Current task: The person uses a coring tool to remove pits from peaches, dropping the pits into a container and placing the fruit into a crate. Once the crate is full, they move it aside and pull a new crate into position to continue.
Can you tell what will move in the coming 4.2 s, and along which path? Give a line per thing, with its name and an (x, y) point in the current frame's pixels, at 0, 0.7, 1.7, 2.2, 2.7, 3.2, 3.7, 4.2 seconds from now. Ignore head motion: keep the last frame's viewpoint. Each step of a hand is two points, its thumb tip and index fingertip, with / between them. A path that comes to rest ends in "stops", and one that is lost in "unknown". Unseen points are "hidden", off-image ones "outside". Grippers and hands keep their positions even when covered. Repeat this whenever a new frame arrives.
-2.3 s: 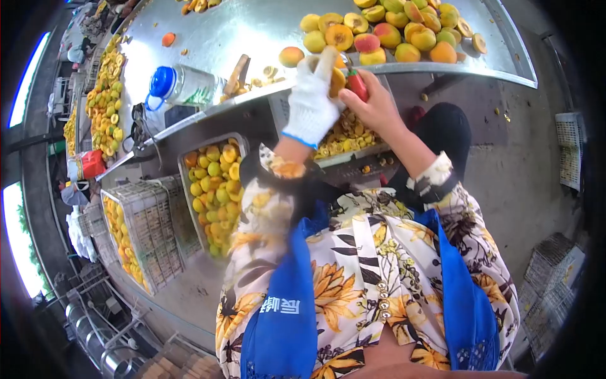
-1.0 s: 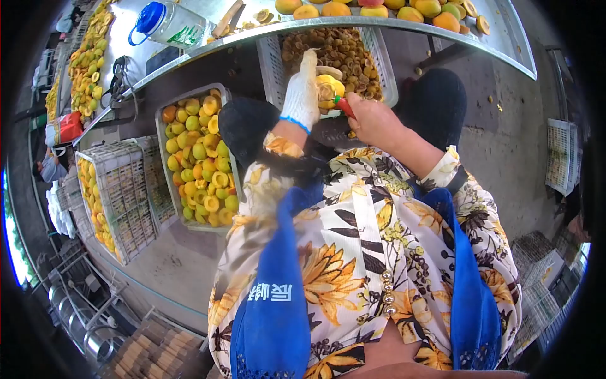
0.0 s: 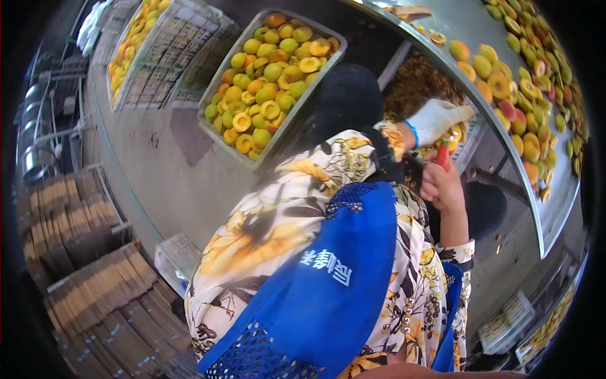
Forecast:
red-handled coring tool: (442, 154) (450, 157) (466, 165) (485, 163) (485, 150) (480, 154) (461, 142) (478, 134)
yellow peach half: (452, 137) (247, 61) hidden hidden hidden hidden hidden hidden
blushed yellow peach half: (478, 68) (478, 68) (478, 68) (486, 47) (486, 120) (492, 131) (471, 119) (423, 78)
left hand: (469, 110)/(465, 125) (255, 60)/(244, 53) (431, 20)/(430, 10) (493, 59)/(492, 55) (493, 84)/(498, 112) (504, 102)/(502, 123) (485, 90)/(484, 104) (407, 32)/(425, 59)
right hand: (429, 164)/(426, 154) (439, 157)/(442, 164) (458, 169)/(466, 162) (478, 166)/(483, 158) (479, 157)/(485, 155) (479, 160)/(479, 160) (451, 151)/(448, 148) (467, 140)/(463, 143)

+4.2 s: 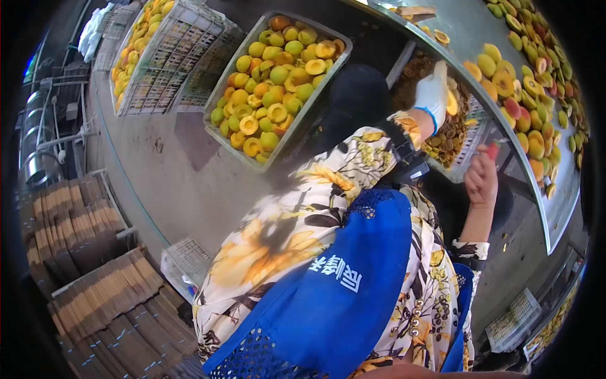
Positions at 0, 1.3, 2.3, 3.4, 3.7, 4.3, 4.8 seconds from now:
red-handled coring tool: (492, 152) (444, 157) (485, 166) (522, 159) (527, 162) (505, 158) (498, 153)
blushed yellow peach half: (450, 101) (263, 72) hidden hidden hidden hidden hidden
orange peach half: (472, 71) hidden (474, 69) (468, 131) (470, 125) (459, 119) (463, 121)
left hand: (439, 60)/(452, 85) (267, 83)/(269, 73) (517, 84)/(509, 71) (522, 120)/(521, 140) (527, 125)/(528, 139) (511, 116)/(512, 125) (514, 125)/(512, 125)
right hand: (483, 156)/(480, 158) (435, 160)/(443, 160) (480, 173)/(486, 170) (516, 159)/(515, 154) (521, 160)/(512, 158) (500, 163)/(503, 165) (492, 163)/(497, 163)

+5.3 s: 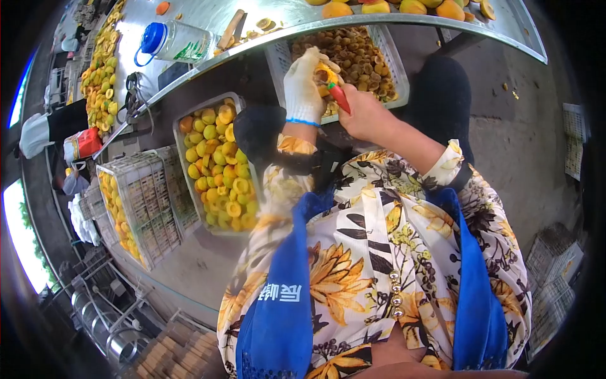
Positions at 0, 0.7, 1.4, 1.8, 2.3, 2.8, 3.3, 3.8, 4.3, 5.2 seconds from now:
red-handled coring tool: (337, 95) (317, 117) (351, 93) (347, 111) (335, 118) (334, 119) (350, 96) (376, 106) (365, 111) outside
orange peach half: (325, 78) (303, 104) (230, 111) (209, 209) hidden hidden hidden hidden hidden hidden
left hand: (311, 50)/(324, 59) (297, 78)/(309, 86) (199, 98)/(217, 98) (205, 208)/(200, 204) (190, 198)/(183, 200) (193, 201)/(190, 198) (187, 171)/(182, 170) (213, 140)/(206, 143) (208, 146)/(205, 146) (242, 206)/(238, 212)
right hand: (343, 108)/(344, 96) (315, 134)/(323, 137) (347, 102)/(348, 90) (345, 123)/(345, 109) (337, 128)/(335, 114) (333, 129)/(333, 116) (348, 109)/(352, 92) (370, 116)/(374, 100) (362, 122)/(363, 106) outside

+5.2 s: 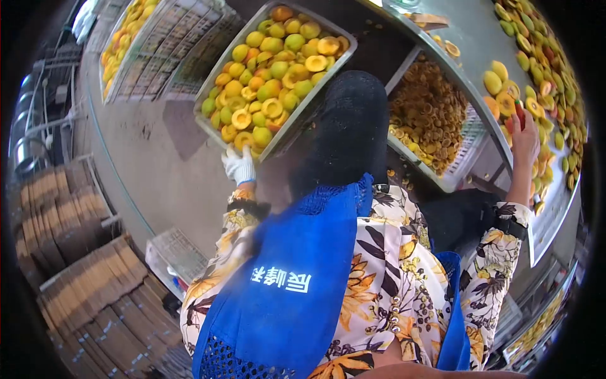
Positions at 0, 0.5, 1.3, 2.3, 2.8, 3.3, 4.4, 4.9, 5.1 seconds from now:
red-handled coring tool: (520, 114) (517, 124) (545, 149) (510, 171) (461, 137) (454, 138) (441, 141) (443, 142) (435, 134)
golden peach half: (492, 82) (492, 82) (492, 82) (487, 75) (460, 112) (457, 121) (439, 125) (422, 103) (384, 74)
left hand: (248, 142)/(236, 144) (256, 148)/(252, 154) (252, 126)/(240, 132) (491, 88)/(488, 77) (461, 87)/(467, 102) (458, 98)/(460, 103) (444, 105)/(443, 118) (412, 77)/(429, 94) (369, 48)/(385, 58)
right hand: (516, 115)/(524, 111) (512, 122)/(520, 119) (536, 148)/(538, 150) (504, 168)/(508, 167) (456, 142)/(464, 140) (452, 154)/(459, 145) (436, 147)/(432, 142) (437, 140)/(439, 144) (425, 133)/(432, 134)

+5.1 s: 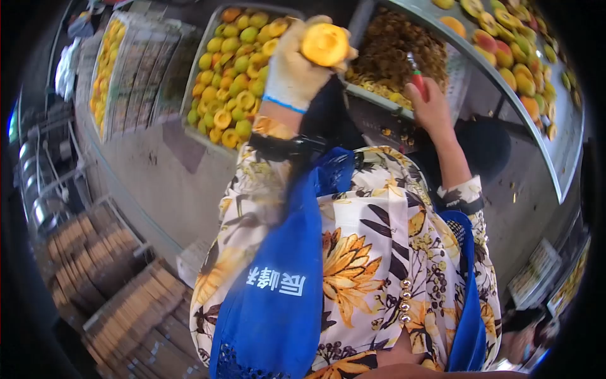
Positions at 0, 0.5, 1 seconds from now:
red-handled coring tool: (419, 83) (399, 92) (400, 95)
golden peach half: (325, 45) (217, 139) hidden
left hand: (294, 25)/(320, 26) (229, 140)/(220, 136) (243, 148)/(240, 140)
right hand: (407, 86)/(416, 84) (390, 95)/(397, 102) (392, 103)/(401, 105)

